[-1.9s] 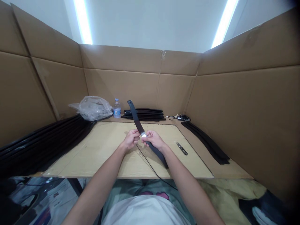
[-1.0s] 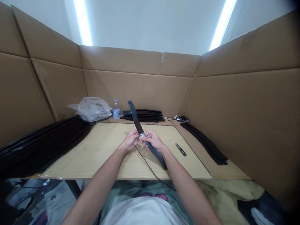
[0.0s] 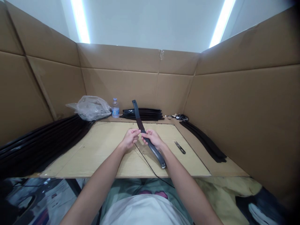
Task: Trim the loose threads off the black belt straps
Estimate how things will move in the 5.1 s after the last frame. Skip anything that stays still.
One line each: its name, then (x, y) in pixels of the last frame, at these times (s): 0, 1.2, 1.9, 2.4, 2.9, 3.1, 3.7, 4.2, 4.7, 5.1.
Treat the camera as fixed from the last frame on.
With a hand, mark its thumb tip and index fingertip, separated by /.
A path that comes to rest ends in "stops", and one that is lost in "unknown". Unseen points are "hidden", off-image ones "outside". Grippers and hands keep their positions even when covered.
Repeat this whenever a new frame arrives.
right hand: (142, 134)/(147, 135) (145, 128)/(142, 135) (143, 133)/(142, 133) (142, 135)/(141, 133) (145, 130)/(146, 131) (143, 133)/(144, 131) (142, 139)/(145, 136) (144, 133)/(145, 131) (141, 137)/(142, 134) (145, 130)/(145, 132)

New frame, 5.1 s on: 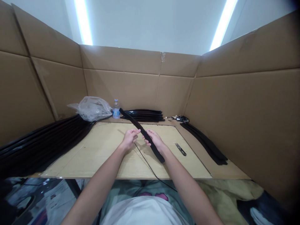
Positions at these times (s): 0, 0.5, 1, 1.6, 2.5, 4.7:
left hand: (140, 131)/(137, 134) (141, 133)/(138, 135) (141, 132)/(138, 134) (142, 132)/(139, 134) (145, 133)/(143, 136) (147, 134)/(144, 136)
right hand: (146, 131)/(146, 133) (143, 139)/(143, 137) (146, 132)/(147, 134) (142, 137)/(143, 135) (146, 129)/(146, 136) (149, 128)/(146, 137)

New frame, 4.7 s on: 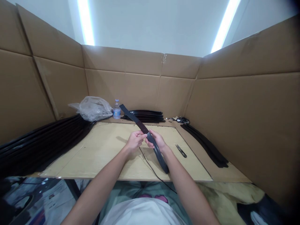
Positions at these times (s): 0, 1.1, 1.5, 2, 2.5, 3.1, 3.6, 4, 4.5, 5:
left hand: (147, 135)/(145, 137) (147, 134)/(144, 137) (149, 135)/(145, 139) (147, 134)/(144, 137) (146, 133)/(143, 137) (143, 132)/(141, 135) (144, 133)/(141, 137) (142, 132)/(138, 135) stops
right hand: (149, 129)/(146, 138) (147, 129)/(146, 133) (146, 131)/(146, 134) (147, 130)/(147, 136) (147, 131)/(147, 135) (149, 132)/(145, 139) (145, 138)/(146, 140) (147, 134)/(148, 137) (145, 138)/(144, 140) (147, 132)/(148, 136)

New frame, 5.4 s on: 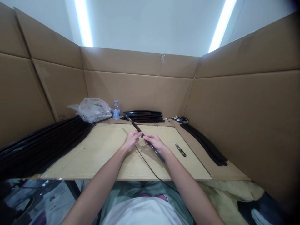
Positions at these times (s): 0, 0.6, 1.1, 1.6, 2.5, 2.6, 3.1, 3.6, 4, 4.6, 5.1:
curved black belt strap: (143, 135) (145, 135) (144, 134) (144, 134) (143, 136) (143, 136) (139, 132) (138, 135) (134, 131) stops
left hand: (142, 132)/(138, 136) (143, 134)/(140, 135) (143, 133)/(140, 135) (143, 133)/(141, 134) (142, 133)/(137, 138) (142, 133)/(137, 138) (139, 131)/(135, 135) (137, 130)/(132, 135) (132, 127)/(127, 134) (131, 127)/(127, 133) (130, 126)/(125, 133)
right hand: (144, 138)/(143, 140) (145, 140)/(148, 136) (145, 137)/(143, 134) (144, 139)/(146, 136) (144, 141)/(144, 142) (145, 141)/(145, 143) (145, 143)/(143, 140) (148, 137)/(144, 142) (152, 136)/(148, 132) (157, 142)/(154, 139) (156, 138)/(155, 134)

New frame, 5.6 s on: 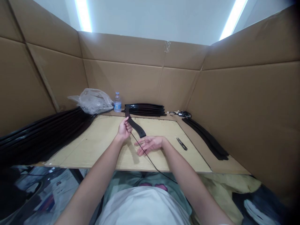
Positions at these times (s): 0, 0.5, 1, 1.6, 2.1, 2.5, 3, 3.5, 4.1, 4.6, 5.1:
curved black belt strap: (131, 122) (130, 121) (131, 122) (131, 122) (140, 123) (139, 117) (133, 119) stops
left hand: (129, 117)/(125, 124) (128, 117)/(124, 124) (128, 117)/(125, 124) (130, 118)/(125, 125) (139, 119)/(135, 124) (139, 116)/(136, 121) (137, 121)/(134, 126) stops
right hand: (145, 137)/(143, 130) (140, 140)/(138, 133) (162, 121)/(163, 116) (167, 119)/(170, 125) (152, 122)/(147, 129) (149, 128)/(146, 129) (148, 130)/(150, 134) (147, 130)/(149, 132) (147, 132)/(147, 132) (147, 132)/(150, 132) (146, 132)/(147, 135)

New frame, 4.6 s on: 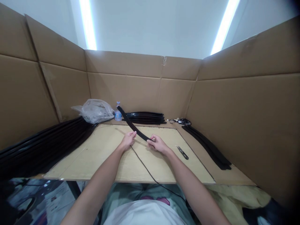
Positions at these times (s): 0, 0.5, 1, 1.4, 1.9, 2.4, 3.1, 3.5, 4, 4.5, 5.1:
right hand: (147, 141)/(151, 141) (146, 141)/(147, 144) (145, 146)/(149, 142) (147, 141)/(146, 140) (147, 144)/(147, 140) (148, 140)/(148, 142) (147, 140)/(146, 141) (147, 142)/(143, 138) (146, 142)/(146, 141) stops

